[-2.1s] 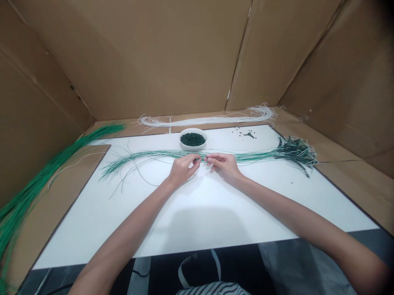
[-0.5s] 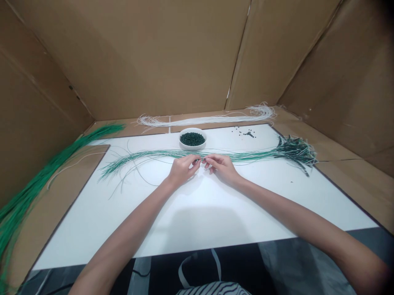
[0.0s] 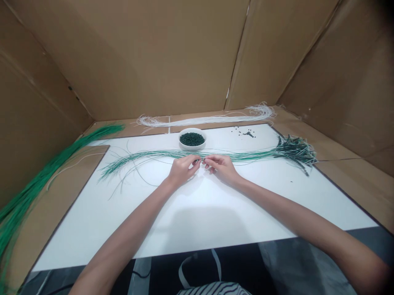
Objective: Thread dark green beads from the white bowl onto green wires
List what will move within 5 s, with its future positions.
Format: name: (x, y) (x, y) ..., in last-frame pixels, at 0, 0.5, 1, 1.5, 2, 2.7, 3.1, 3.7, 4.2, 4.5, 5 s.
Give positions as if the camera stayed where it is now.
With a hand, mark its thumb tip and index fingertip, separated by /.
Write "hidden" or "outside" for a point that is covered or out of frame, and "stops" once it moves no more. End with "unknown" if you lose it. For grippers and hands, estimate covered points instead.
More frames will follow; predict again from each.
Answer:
single thin green wire: (148, 183) (149, 183) (148, 183) (141, 180) (137, 177) (149, 188) (158, 191) stops
left hand: (199, 163)/(201, 161) (199, 163)/(201, 162) (200, 163)/(202, 160) (187, 154)/(189, 153) (172, 147)/(174, 146) (185, 153)/(186, 155) (200, 163)/(200, 164) stops
right hand: (206, 161)/(204, 161) (206, 161)/(203, 161) (206, 162)/(204, 162) (196, 153)/(193, 155) (181, 162)/(178, 164) (198, 163)/(194, 160) (208, 162)/(210, 155) (207, 165)/(208, 160) stops

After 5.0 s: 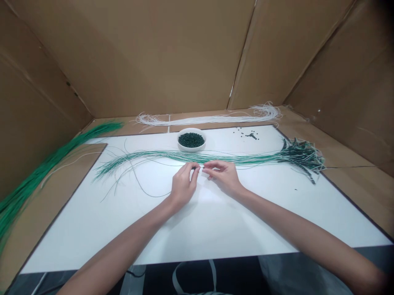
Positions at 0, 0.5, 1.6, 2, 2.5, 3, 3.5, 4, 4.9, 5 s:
single thin green wire: (155, 196) (154, 196) (154, 196) (154, 196) (150, 190) (151, 188) (152, 190) (152, 191) (143, 193) (143, 194)
right hand: (204, 171)/(204, 167) (204, 171)/(204, 167) (204, 171)/(204, 167) (207, 169)/(203, 170) (210, 168)/(207, 170) (212, 165)/(210, 167) (211, 166)/(209, 168) (211, 167)/(209, 168) (207, 169)/(204, 170) (207, 167)/(203, 168)

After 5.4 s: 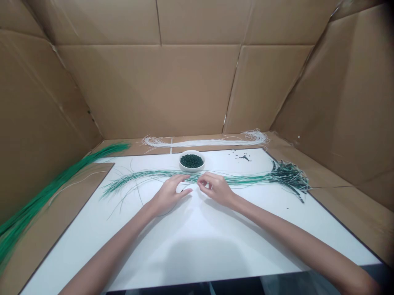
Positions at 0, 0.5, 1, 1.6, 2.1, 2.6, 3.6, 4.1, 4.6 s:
left hand: (190, 188)/(193, 180) (185, 169)/(188, 171) (187, 175)/(189, 177) (186, 173)/(188, 176) (187, 174)/(189, 175) (193, 182)/(197, 181) (193, 184)/(197, 183) (195, 185)/(198, 182) (195, 185)/(199, 179)
right hand: (200, 183)/(198, 185) (190, 161)/(187, 163) (191, 167)/(184, 164) (190, 158)/(188, 162) (193, 164)/(190, 164) (200, 181)/(199, 179) (200, 182)/(198, 181) stops

